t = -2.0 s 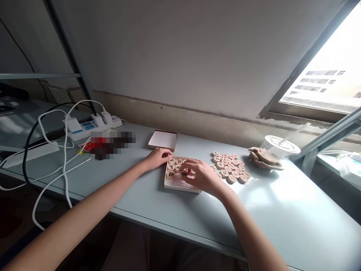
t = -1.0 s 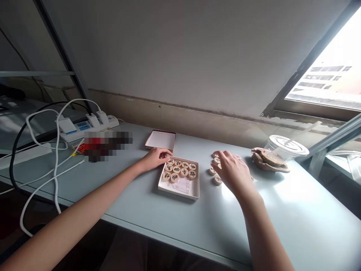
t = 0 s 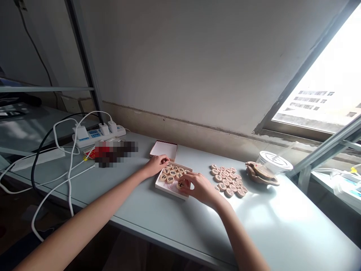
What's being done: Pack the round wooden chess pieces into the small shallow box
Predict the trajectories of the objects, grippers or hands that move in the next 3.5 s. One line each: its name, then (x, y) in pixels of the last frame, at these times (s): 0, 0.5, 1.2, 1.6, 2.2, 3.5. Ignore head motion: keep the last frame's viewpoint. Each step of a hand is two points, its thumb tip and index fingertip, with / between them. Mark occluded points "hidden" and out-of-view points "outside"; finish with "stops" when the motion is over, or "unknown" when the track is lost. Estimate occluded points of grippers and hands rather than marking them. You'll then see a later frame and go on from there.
round wooden chess piece: hidden hidden hidden (205, 170) (196, 173) (183, 182)
left hand: (169, 162)/(170, 163) (169, 162)/(170, 163) (167, 162)/(167, 163) (167, 162)/(167, 163) (167, 162)/(167, 164) (129, 153)/(117, 141)
right hand: (181, 187)/(179, 184) (180, 187)/(176, 180) (210, 174)/(209, 169) (207, 173)/(204, 165) (196, 175)/(198, 173) (182, 181)/(179, 186)

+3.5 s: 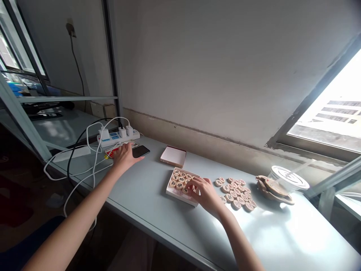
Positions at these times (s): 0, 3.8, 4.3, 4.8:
round wooden chess piece: hidden (217, 200) (198, 194) (182, 189)
right hand: (190, 187)/(187, 191) (180, 187)/(178, 188) (219, 183)/(216, 178) (184, 191)/(182, 186)

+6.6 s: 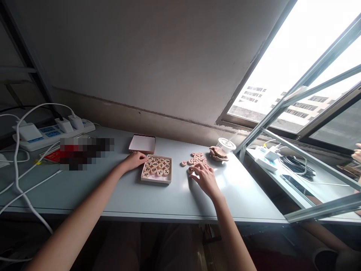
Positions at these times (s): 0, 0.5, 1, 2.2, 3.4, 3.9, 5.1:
round wooden chess piece: (190, 171) (165, 169) (157, 177) (153, 176) stops
round wooden chess piece: hidden (198, 172) (198, 172) (181, 176) (159, 177) stops
round wooden chess piece: hidden hidden hidden (199, 172) hidden (195, 179) (167, 177)
right hand: (191, 172)/(190, 169) (162, 173)/(164, 169) (156, 180)/(156, 179) (179, 178)/(177, 174) (194, 172)/(197, 163) (196, 180)/(192, 174) (168, 178)/(166, 179)

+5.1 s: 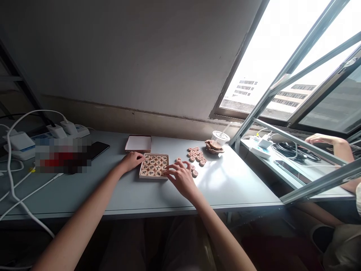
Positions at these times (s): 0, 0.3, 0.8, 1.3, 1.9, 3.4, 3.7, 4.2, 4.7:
round wooden chess piece: (178, 160) (178, 160) (178, 160) (178, 159) (166, 155) (150, 158) stops
left hand: (146, 158)/(143, 164) (145, 157)/(144, 163) (146, 158)/(144, 163) (147, 154)/(147, 155) (149, 156)/(150, 153) (143, 147)/(143, 146) (142, 147)/(142, 142) (149, 156)/(149, 142) unknown
right hand: (165, 173)/(164, 174) (167, 178)/(163, 174) (196, 169)/(191, 165) (175, 157)/(173, 156) (164, 154)/(162, 152) (177, 147)/(169, 150) (184, 153)/(182, 155) (186, 155)/(185, 158) (177, 157)/(175, 156)

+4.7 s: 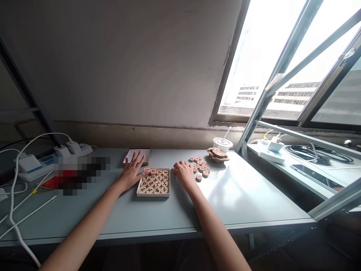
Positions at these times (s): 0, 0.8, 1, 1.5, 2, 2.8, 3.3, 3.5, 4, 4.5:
round wooden chess piece: (175, 171) (161, 169) (159, 172) (159, 172) (159, 172) (159, 172) (159, 172) (159, 172) hidden hidden
round wooden chess piece: hidden (179, 163) (178, 164) (175, 166) (167, 174) stops
round wooden chess piece: hidden hidden hidden hidden hidden (194, 171) (188, 173) (186, 174) (148, 173) (150, 175)
right hand: (176, 169)/(175, 168) (164, 171)/(159, 169) (167, 167)/(164, 164) (175, 168)/(174, 165) (167, 172)/(167, 171) (163, 174)/(160, 170) (190, 168)/(192, 166) (187, 168)/(186, 167) (150, 178)/(146, 175) (189, 166)/(191, 159)

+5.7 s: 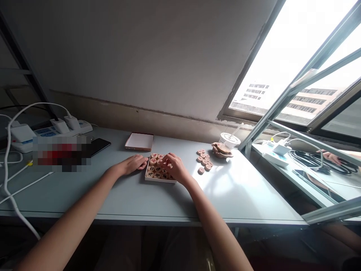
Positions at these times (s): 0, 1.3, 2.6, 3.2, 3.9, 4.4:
black smartphone: (95, 148) (95, 148) (95, 148) (95, 148) (86, 154) (58, 201)
white charging cable: hidden hidden hidden hidden (39, 249) outside
round wooden chess piece: hidden (175, 156) (165, 165) stops
round wooden chess piece: hidden (210, 169) (204, 175) (174, 167) (169, 166) (169, 166)
left hand: (148, 160)/(140, 169) (152, 166)/(144, 172) (151, 166)/(144, 172) (151, 166)/(145, 172) (51, 173)/(42, 176) outside
right hand: (164, 165)/(163, 165) (175, 158)/(174, 152) (206, 175)/(202, 173) (174, 165)/(176, 164) (124, 241)/(124, 242) (65, 219)/(24, 238)

